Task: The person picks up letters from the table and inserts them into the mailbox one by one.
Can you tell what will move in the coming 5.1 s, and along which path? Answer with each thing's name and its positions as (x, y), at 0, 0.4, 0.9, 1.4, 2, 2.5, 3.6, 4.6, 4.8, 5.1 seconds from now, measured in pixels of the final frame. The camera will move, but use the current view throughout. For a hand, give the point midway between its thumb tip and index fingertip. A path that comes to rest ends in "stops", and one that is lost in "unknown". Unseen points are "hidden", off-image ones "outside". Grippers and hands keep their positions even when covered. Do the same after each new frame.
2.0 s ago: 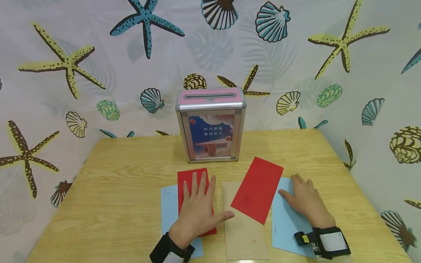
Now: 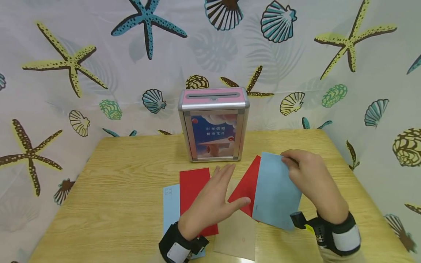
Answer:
light blue envelope: (278, 190) (255, 180) (240, 178) (236, 179) (240, 167) (235, 163) (210, 128) (205, 102) (202, 96) (199, 90)
left hand: (243, 179) (247, 178) (234, 170) (230, 172) (224, 171) (222, 168) (201, 129) (192, 101) (192, 96) (189, 92)
right hand: (280, 157) (262, 158) (255, 163) (259, 164) (266, 157) (251, 162) (228, 132) (235, 101) (233, 93) (232, 86)

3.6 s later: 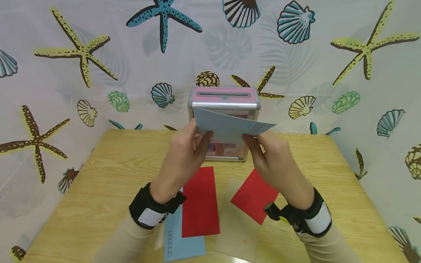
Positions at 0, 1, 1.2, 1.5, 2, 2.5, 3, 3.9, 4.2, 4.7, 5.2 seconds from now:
light blue envelope: (230, 126) (232, 99) (231, 93) (229, 87) (230, 87) (229, 87) (227, 83) (229, 88) hidden hidden hidden
left hand: (214, 127) (208, 97) (208, 93) (204, 88) (210, 87) (214, 88) (213, 84) (218, 89) (217, 98) (219, 139) (235, 165)
right hand: (241, 131) (254, 99) (253, 92) (252, 84) (253, 86) (253, 88) (252, 84) (251, 96) (263, 107) (279, 136) (280, 158)

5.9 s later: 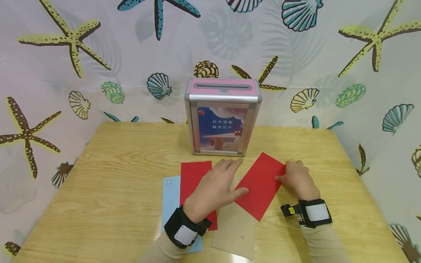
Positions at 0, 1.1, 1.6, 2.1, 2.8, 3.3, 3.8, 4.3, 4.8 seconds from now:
red envelope: (259, 186) (256, 185) (250, 178) (249, 172) (236, 150) (241, 144) (253, 138) (249, 109) (234, 60)
left hand: (244, 173) (239, 173) (238, 158) (232, 153) (217, 145) (229, 151) (236, 159) (224, 128) (218, 84)
right hand: (278, 174) (275, 162) (267, 153) (260, 155) (254, 163) (255, 160) (261, 153) (249, 121) (241, 81)

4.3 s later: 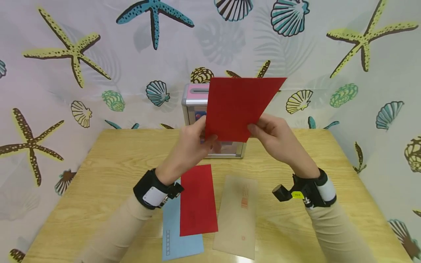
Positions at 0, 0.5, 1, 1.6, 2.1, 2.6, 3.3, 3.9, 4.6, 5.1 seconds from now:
red envelope: (237, 110) (220, 65) (224, 63) (222, 62) (224, 58) (220, 70) hidden hidden hidden hidden
left hand: (219, 130) (212, 88) (211, 80) (208, 79) (207, 78) (208, 74) (208, 78) (204, 117) (211, 153) (222, 166)
right hand: (243, 123) (233, 85) (234, 75) (233, 72) (232, 74) (236, 62) (229, 87) (235, 119) (241, 154) (248, 168)

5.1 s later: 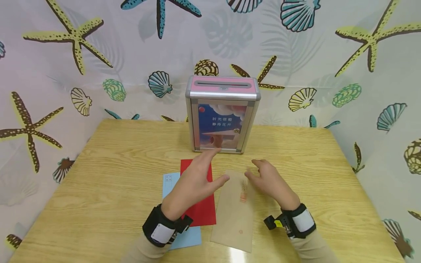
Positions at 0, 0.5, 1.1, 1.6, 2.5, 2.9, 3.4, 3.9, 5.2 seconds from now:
brown paper envelope: (235, 210) (235, 210) (233, 211) (239, 200) (226, 180) (218, 170) (218, 160) (227, 157) (233, 139)
left hand: (225, 161) (226, 162) (228, 169) (228, 168) (214, 154) (203, 146) (208, 148) (217, 163) (215, 146)
right hand: (249, 164) (251, 180) (251, 179) (255, 163) (241, 179) (236, 190) (237, 184) (240, 172) (254, 136)

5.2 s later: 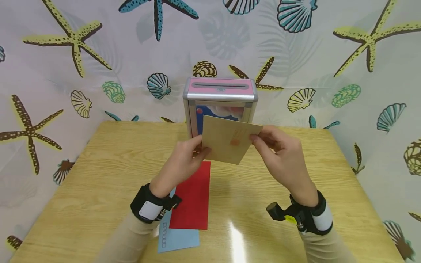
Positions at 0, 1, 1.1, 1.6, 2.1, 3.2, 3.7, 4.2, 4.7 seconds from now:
brown paper envelope: (228, 140) (223, 111) (223, 108) (226, 100) (228, 93) (226, 75) (224, 69) (224, 75) (225, 76)
left hand: (213, 147) (207, 112) (205, 109) (205, 102) (207, 93) (210, 78) (205, 70) (204, 72) (209, 70)
right hand: (251, 137) (258, 110) (258, 108) (259, 100) (258, 92) (256, 70) (255, 56) (248, 69) (248, 70)

